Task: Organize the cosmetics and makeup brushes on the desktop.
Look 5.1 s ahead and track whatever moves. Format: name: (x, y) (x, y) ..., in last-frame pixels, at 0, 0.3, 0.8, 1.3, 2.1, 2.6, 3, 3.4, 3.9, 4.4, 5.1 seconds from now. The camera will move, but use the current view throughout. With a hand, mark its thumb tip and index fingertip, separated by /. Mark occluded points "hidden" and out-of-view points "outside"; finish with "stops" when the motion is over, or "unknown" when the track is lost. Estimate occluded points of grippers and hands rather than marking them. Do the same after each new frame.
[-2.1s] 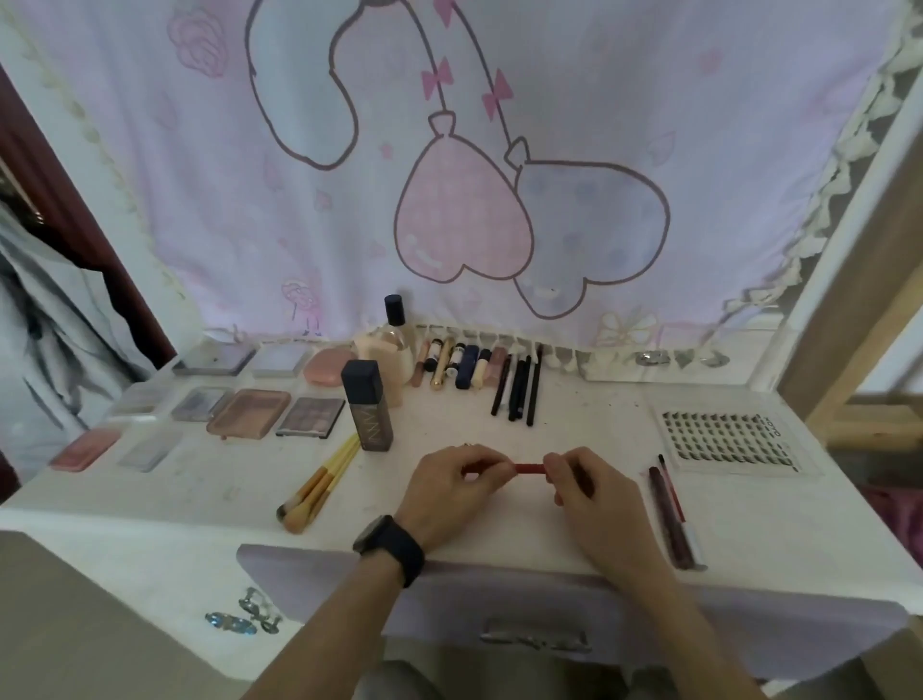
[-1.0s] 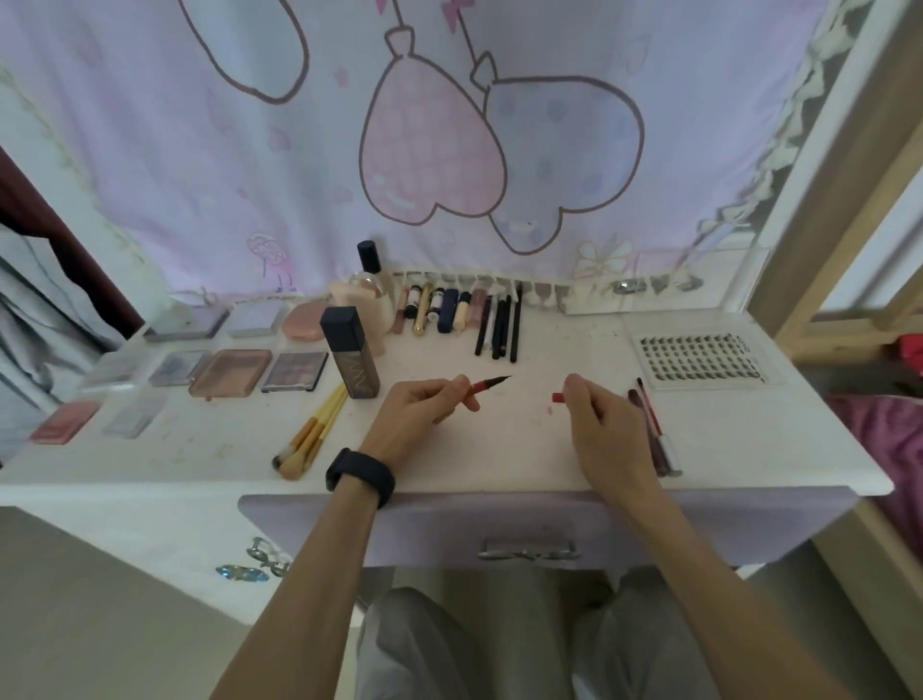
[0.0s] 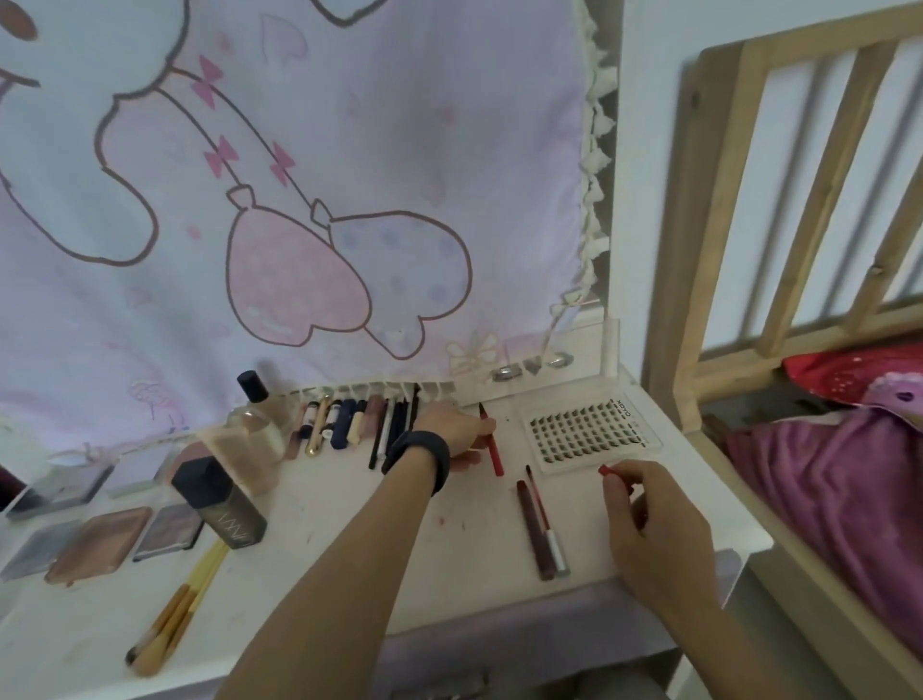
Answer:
red liner pen: (490, 443) (515, 436) stops
red pen cap: (606, 471) (604, 474) (579, 495) (565, 512) (556, 497) (499, 462) (509, 456) stops
long black makeup pencil: (412, 411) (412, 411) (412, 411) (412, 411) (412, 411) (412, 411) (412, 411) (412, 411) (412, 411) (418, 426) (412, 478)
left hand: (492, 417)/(485, 434) (523, 414)/(499, 431) (524, 408)/(513, 432) (522, 497)/(508, 505) (544, 494)/(544, 486) (489, 441)/(498, 448) (515, 434)/(508, 445) (514, 438)/(511, 440) (450, 424)/(449, 424) (412, 463)/(406, 450) (379, 530)/(379, 515)
right hand: (607, 480)/(608, 477) (606, 488)/(611, 484) (588, 500)/(587, 500) (565, 520)/(571, 521) (570, 508)/(559, 492) (597, 499)/(594, 486) (601, 504)/(597, 496) (600, 507)/(595, 503) (599, 515)/(595, 509) (599, 513)/(595, 508) (547, 500)/(551, 485)

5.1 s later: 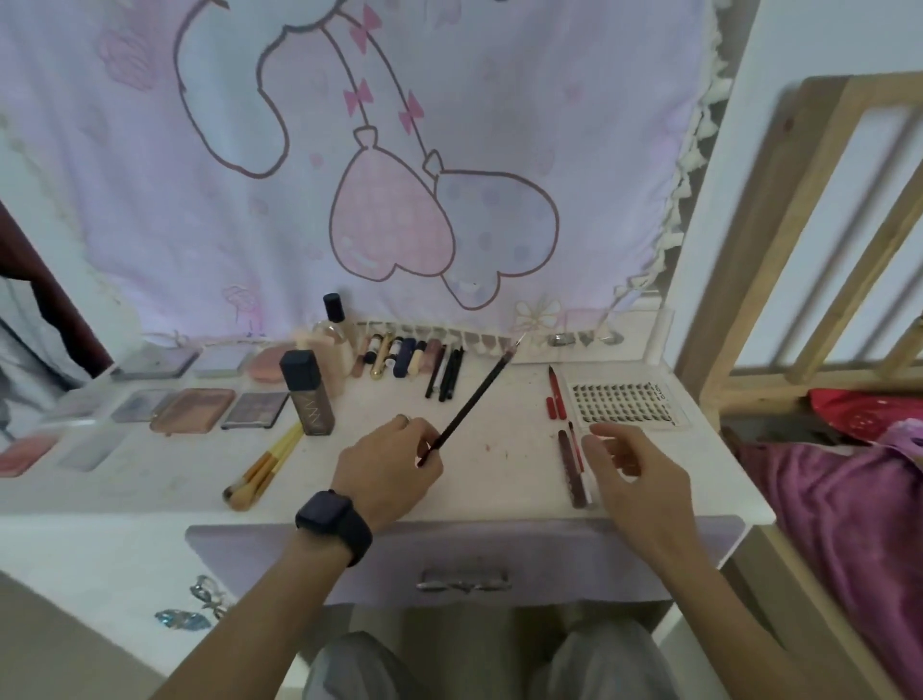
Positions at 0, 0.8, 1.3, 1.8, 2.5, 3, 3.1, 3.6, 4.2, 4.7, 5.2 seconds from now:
long black makeup pencil: (467, 406) (434, 451) (487, 494) (502, 450) (465, 363) (494, 402) (496, 400) (503, 388) stops
clear pencil cap: (515, 345) (526, 462) (550, 489) (577, 488) (628, 459) (658, 442) (650, 445) (644, 446) (639, 445) (572, 392) (506, 399)
left hand: (439, 437)/(437, 428) (448, 458)/(473, 439) (494, 482)/(506, 500) (517, 468)/(527, 462) (455, 375)/(464, 361) (491, 391)/(487, 402) (495, 387)/(491, 397) (499, 385)/(501, 380) (510, 374)/(503, 377) (503, 390)/(492, 385) (487, 399)/(489, 394)
right hand: (588, 437)/(592, 428) (521, 441)/(549, 495) (558, 464)/(562, 528) (568, 480)/(560, 515) (617, 415)/(595, 408) (637, 426)/(638, 420) (628, 428)/(630, 425) (621, 433)/(622, 432) (613, 436)/(615, 432) (557, 389)/(555, 385) (500, 397)/(505, 391)

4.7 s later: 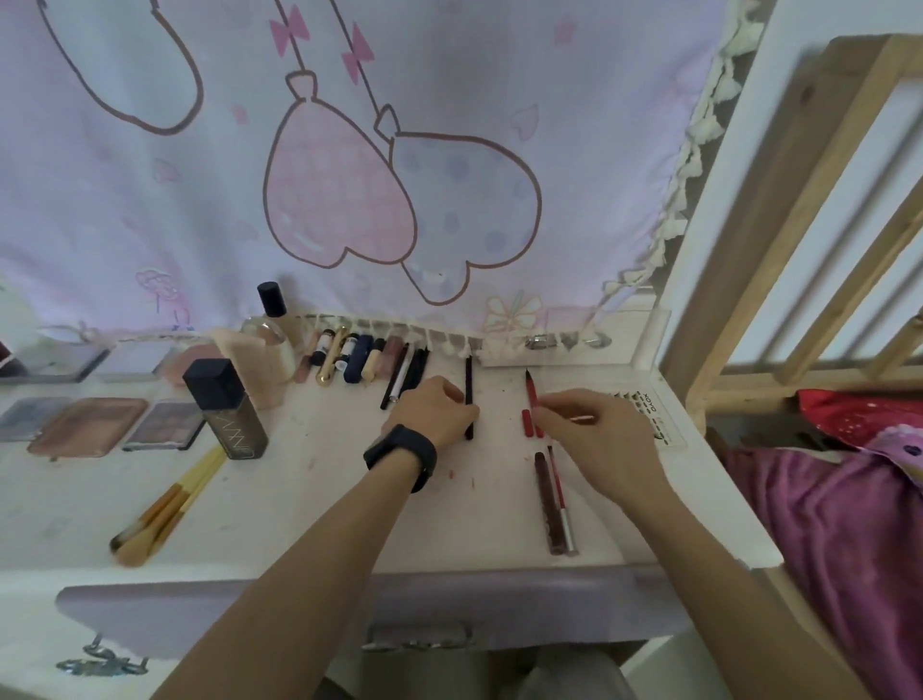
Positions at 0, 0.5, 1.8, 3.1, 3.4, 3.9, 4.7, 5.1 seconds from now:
clear pencil cap: (555, 416) (477, 416) (475, 425) stops
slim black eyeliner pen: (412, 371) (412, 371) (412, 360) (462, 468) (465, 495) (390, 479) (476, 428) (494, 437)
black eyeliner cap: hidden hidden hidden (529, 493) (524, 516) (592, 481) (484, 443) (506, 437)
left hand: (474, 402)/(462, 395) (455, 413)/(458, 405) (422, 395)/(421, 389) (408, 488)/(424, 470) (408, 530)/(423, 508) (335, 513)/(352, 518) (443, 483)/(461, 488) (485, 472)/(493, 477)
right hand: (538, 408)/(534, 403) (471, 411)/(476, 403) (608, 494)/(605, 480) (516, 487)/(513, 521) (506, 486)/(526, 546) (606, 463)/(609, 511) (481, 465)/(472, 450) (494, 448)/(485, 447)

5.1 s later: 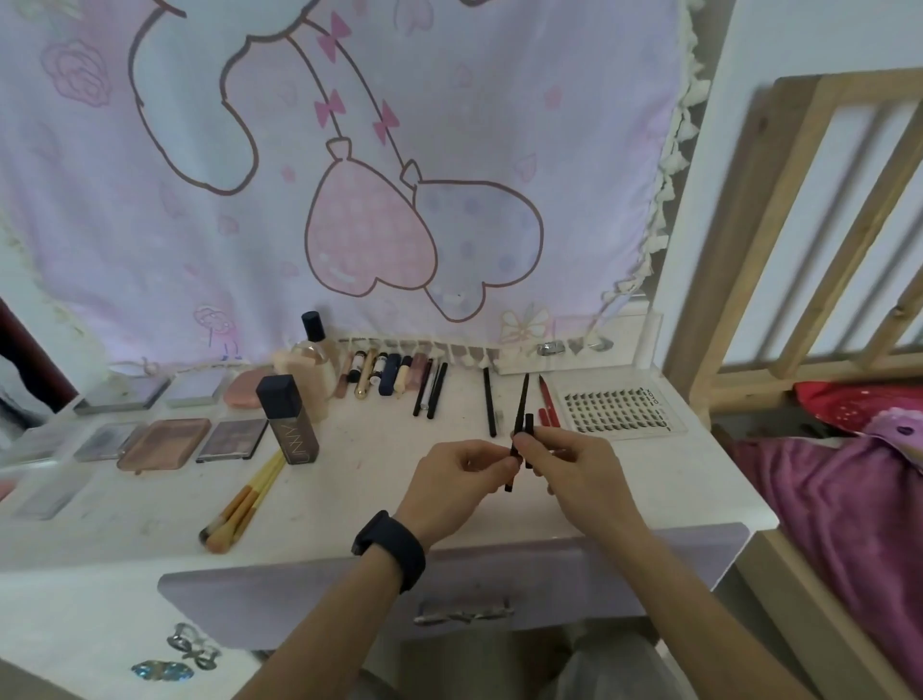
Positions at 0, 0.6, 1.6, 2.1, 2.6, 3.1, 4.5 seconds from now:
slim black eyeliner pen: (516, 433) (471, 413) (495, 408) (503, 406) (528, 403) stops
black eyeliner cap: (529, 424) (532, 409) (533, 418) (544, 417) stops
black eyeliner pen: (437, 390) (437, 390) (437, 390) (437, 390) (437, 390) (437, 390) (445, 372)
left hand: (514, 453)/(520, 458) (473, 429)/(474, 425) (502, 412)/(497, 413) (509, 411)/(503, 413) (529, 414)/(518, 425) (545, 419)/(546, 398) (460, 394)/(455, 379)
right hand: (520, 432)/(513, 431) (533, 398)/(524, 386) (539, 421)/(520, 407) (543, 414)/(535, 396) (589, 447)/(583, 427) (604, 472)/(603, 454) (610, 480)/(607, 466)

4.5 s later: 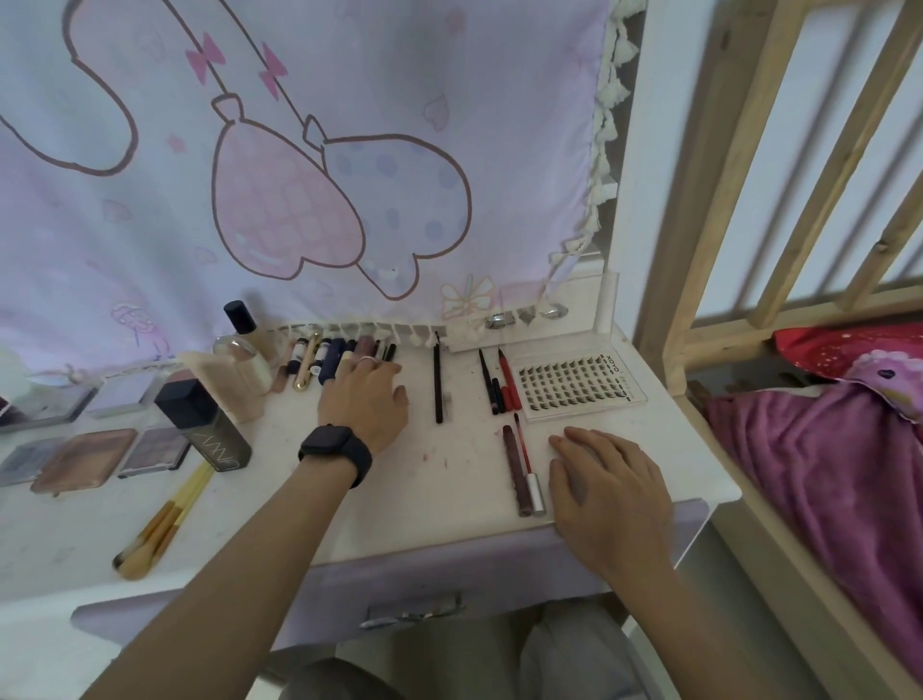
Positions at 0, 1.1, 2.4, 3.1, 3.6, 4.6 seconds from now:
black eyeliner pen: (388, 357) (402, 415) (497, 479) (489, 382) (478, 373) (489, 383)
short black eyeliner cap: hidden (386, 463) (362, 493) (337, 423) (352, 430) (349, 432)
left hand: (399, 382)/(396, 365) (390, 444)/(395, 426) (349, 508)/(354, 489) (334, 426)/(338, 420) (347, 431)/(349, 422) (346, 431)/(347, 425)
right hand: (560, 466)/(560, 447) (558, 466)/(561, 447) (508, 483)/(499, 501) (483, 404)/(487, 414) (483, 394)/(485, 396) (508, 388)/(517, 412)

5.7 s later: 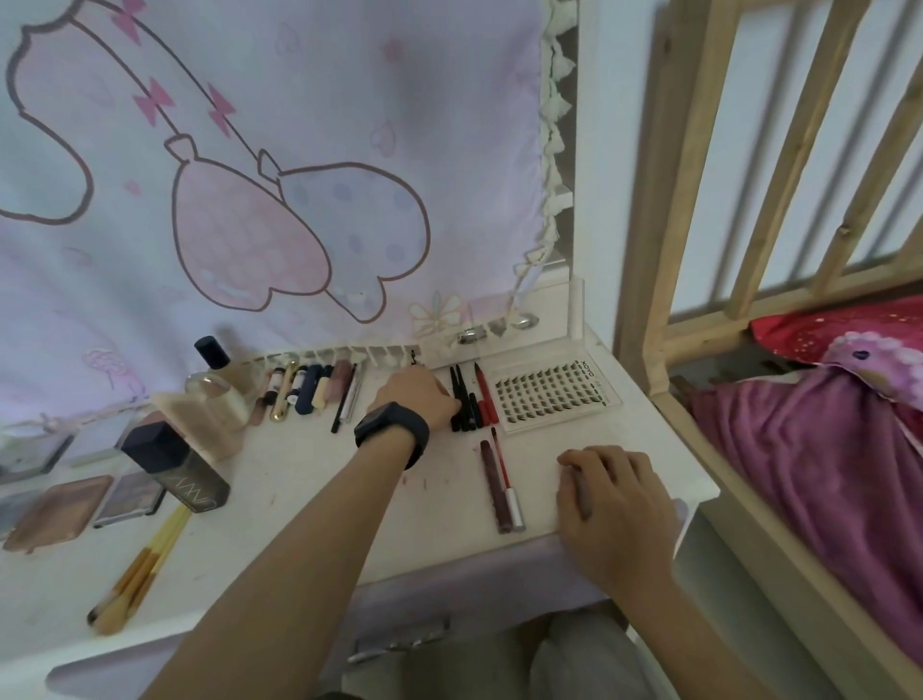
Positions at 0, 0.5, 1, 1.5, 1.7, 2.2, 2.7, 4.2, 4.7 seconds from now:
slim silver mascara tube: (352, 393) (352, 393) (352, 393) (362, 387) (357, 405) (360, 448) (403, 503) (418, 521) (428, 508)
left hand: (456, 400)/(448, 411) (453, 388)/(447, 401) (356, 423)/(359, 403) (351, 422)/(352, 415) (357, 427)/(342, 401) (318, 476)/(327, 471) (338, 533)/(353, 508) (389, 535)/(406, 523) (381, 526)/(397, 514)
right hand: (571, 473)/(569, 467) (572, 478)/(568, 472) (565, 481)/(563, 462) (566, 482)/(563, 460) (564, 482)/(562, 459) (567, 484)/(564, 462) (431, 483)/(440, 554) (418, 510)/(431, 529) (438, 507)/(434, 508)

